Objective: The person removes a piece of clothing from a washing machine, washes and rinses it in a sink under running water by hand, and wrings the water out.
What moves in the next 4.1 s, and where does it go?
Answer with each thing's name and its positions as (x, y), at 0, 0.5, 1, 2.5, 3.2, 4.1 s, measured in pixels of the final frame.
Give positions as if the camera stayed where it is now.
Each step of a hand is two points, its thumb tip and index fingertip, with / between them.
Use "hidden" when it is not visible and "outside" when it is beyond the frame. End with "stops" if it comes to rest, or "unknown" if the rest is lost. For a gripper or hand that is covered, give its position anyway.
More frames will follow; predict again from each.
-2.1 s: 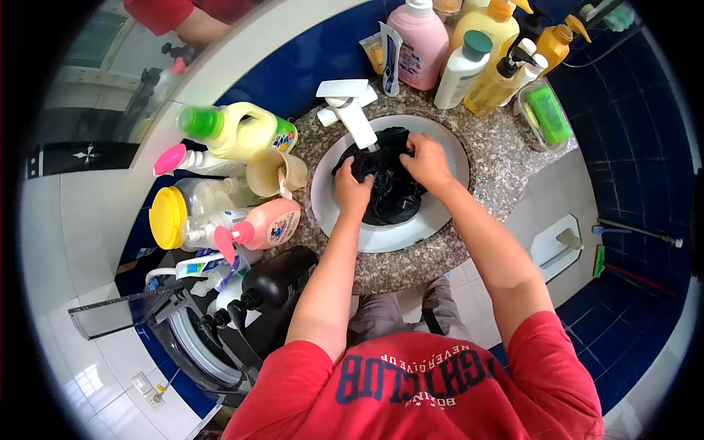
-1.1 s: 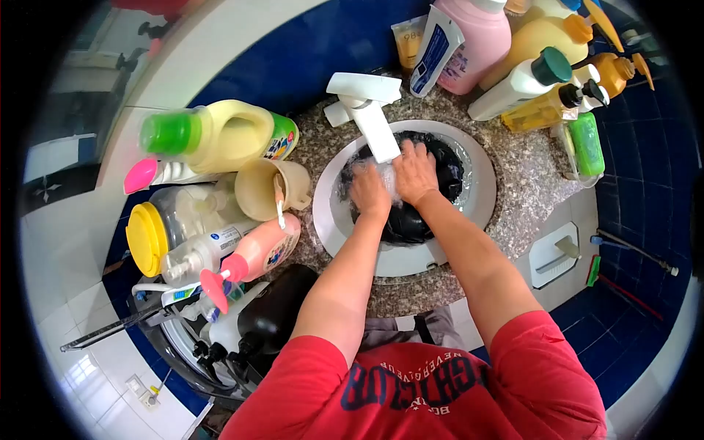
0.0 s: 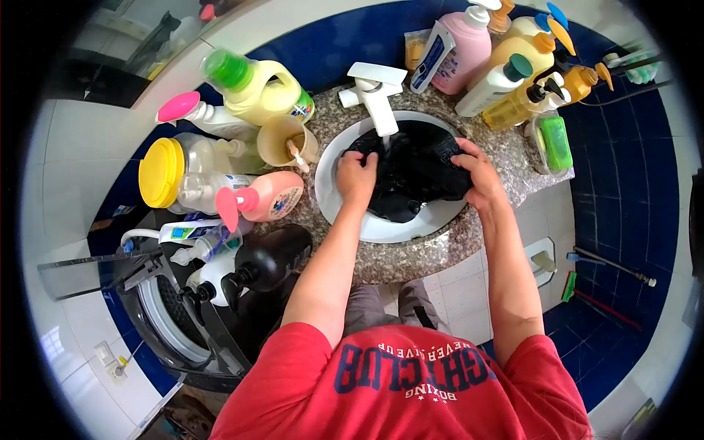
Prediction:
black garment: (409, 168) (394, 177) (392, 175) (460, 138) (402, 180) (554, 120)
left hand: (374, 161)/(357, 152) (379, 162)/(368, 148) (366, 156)/(364, 154) (418, 189)/(347, 110) (384, 253)/(377, 232) (386, 253)/(379, 237)
right hand: (451, 159)/(445, 144) (394, 167)/(395, 146) (396, 151)/(397, 139) unknown

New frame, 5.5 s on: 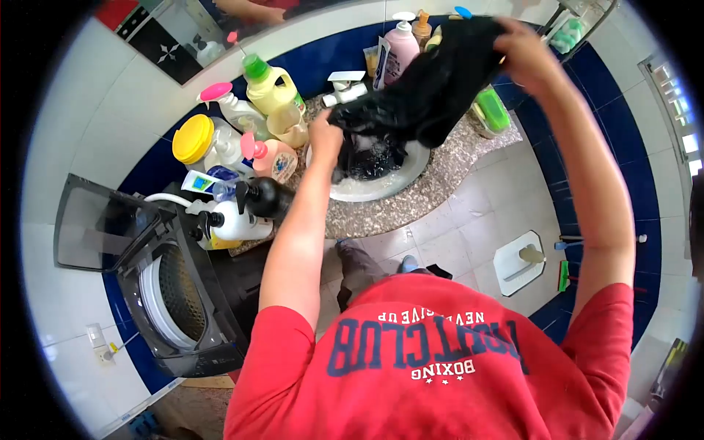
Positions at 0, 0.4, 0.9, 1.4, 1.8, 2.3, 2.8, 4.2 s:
black garment: (424, 97) (422, 146) (418, 151) (415, 157) (415, 146) (409, 157) (419, 140) (417, 135)
left hand: (337, 120)/(338, 110) (366, 144)/(364, 134) (361, 143)/(352, 125) (361, 154)/(357, 141) (352, 125)/(364, 128) (381, 133)/(381, 134) (386, 156)/(383, 148) (389, 117)/(391, 107)
right hand: (491, 43)/(479, 21) (481, 133)/(478, 121) (383, 151)/(381, 131) (398, 143)/(393, 133) (377, 152)/(377, 137) (395, 131)/(400, 135) (448, 115)/(445, 107) (441, 138)/(434, 121)

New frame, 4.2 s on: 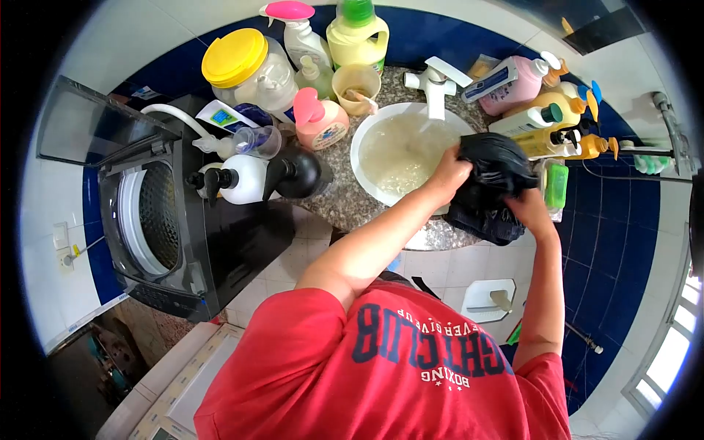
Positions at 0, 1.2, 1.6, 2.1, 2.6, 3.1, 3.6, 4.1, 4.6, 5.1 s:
black garment: (491, 185) (484, 196) (477, 201) (488, 199) (467, 198) (456, 193) (467, 181) (459, 183) (458, 180) (448, 181)
left hand: (479, 155)/(485, 143) (483, 205)/(490, 186) (441, 206)/(437, 181) (482, 206)/(459, 167) (454, 160)/(467, 173) (437, 147)/(450, 153) (460, 146)/(467, 144) (434, 132)/(454, 148) (443, 156)/(459, 175) (447, 167)/(448, 151)
right hand: (508, 198)/(510, 177) (480, 167)/(468, 187) (513, 183)/(500, 188) (507, 197)/(520, 192) (474, 198)/(482, 187) (491, 174)/(465, 165) (500, 168)/(469, 155) (498, 183)/(486, 177) (474, 170)/(486, 166) (469, 157)/(452, 148)

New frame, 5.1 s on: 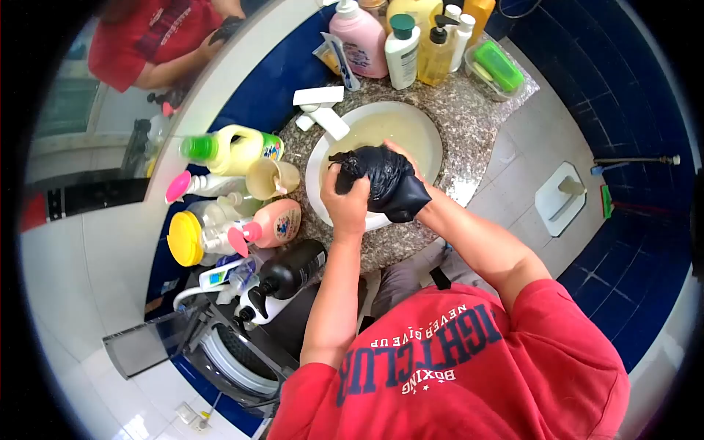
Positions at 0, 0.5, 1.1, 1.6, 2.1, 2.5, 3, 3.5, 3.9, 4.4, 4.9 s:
black garment: (383, 181) (359, 183) (330, 193) (319, 191) (311, 194) (314, 195) (303, 193) (307, 191) (312, 196) (339, 203) (341, 197)
left hand: (364, 178)/(354, 165) (321, 171)/(320, 167) (285, 191)/(302, 178) (265, 191)/(284, 178) (259, 194)/(280, 179) (260, 194)/(280, 180) (250, 194)/(270, 178) (250, 191)/(270, 175) (255, 201)/(273, 181) (286, 213)/(307, 185) (281, 209)/(302, 182)
right hand: (388, 139)/(364, 150) (371, 143)/(352, 158) (362, 175)/(358, 157) (369, 180)/(360, 156) (372, 182)/(364, 167) (369, 186)/(360, 166) (393, 219)/(392, 211) (364, 189)/(357, 168) (402, 206)/(403, 199) (414, 218)/(421, 207) (414, 218)/(421, 205)

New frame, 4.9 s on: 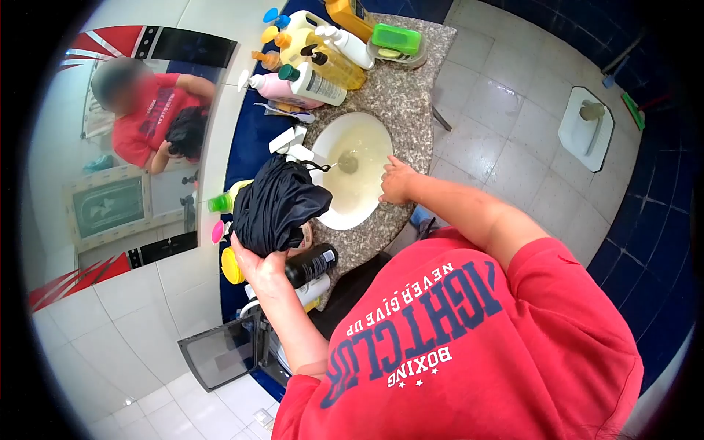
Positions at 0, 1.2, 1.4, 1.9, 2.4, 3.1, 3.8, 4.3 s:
black garment: (277, 205) (288, 202) (288, 199) (290, 194) (285, 197) (284, 205) stops
left hand: (239, 221)/(251, 204) (246, 216)/(261, 201) (242, 213)/(259, 201) (244, 206)/(258, 194) (241, 211)/(256, 195) (241, 220)/(257, 201) stops

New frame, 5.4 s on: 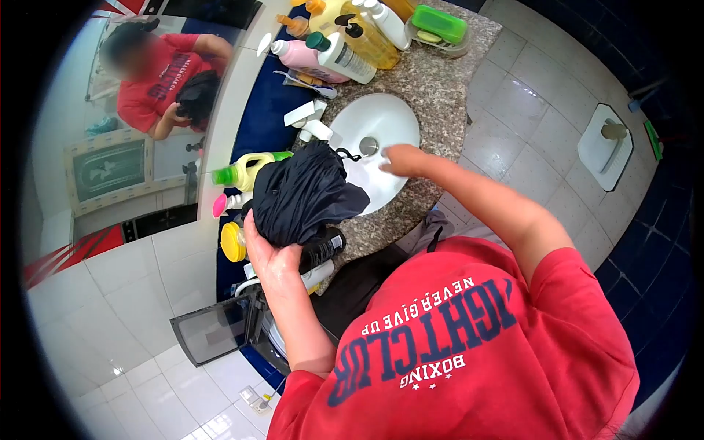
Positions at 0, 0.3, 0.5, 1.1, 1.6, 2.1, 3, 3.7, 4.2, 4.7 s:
black garment: (305, 192) (297, 195) (291, 195) (286, 198) (286, 194) (295, 191) (379, 145) (368, 152) (373, 161) (366, 151)
left hand: (253, 206)/(271, 189) (246, 206)/(262, 191) (242, 208)/(257, 194) (237, 209)/(252, 197) (237, 204)/(250, 194) (248, 198)/(261, 188) (356, 124)/(356, 117) (336, 152)/(342, 145) (352, 136)/(359, 135) (335, 132)/(352, 126)
right hand: (380, 170)/(387, 162) (306, 104)/(317, 109) (288, 98)/(292, 105) (330, 151)/(327, 154) (338, 124)/(330, 127) (343, 131)/(338, 133) (381, 183)/(386, 181) (352, 130)/(356, 120) (346, 131)/(353, 130) (342, 157)/(342, 151)

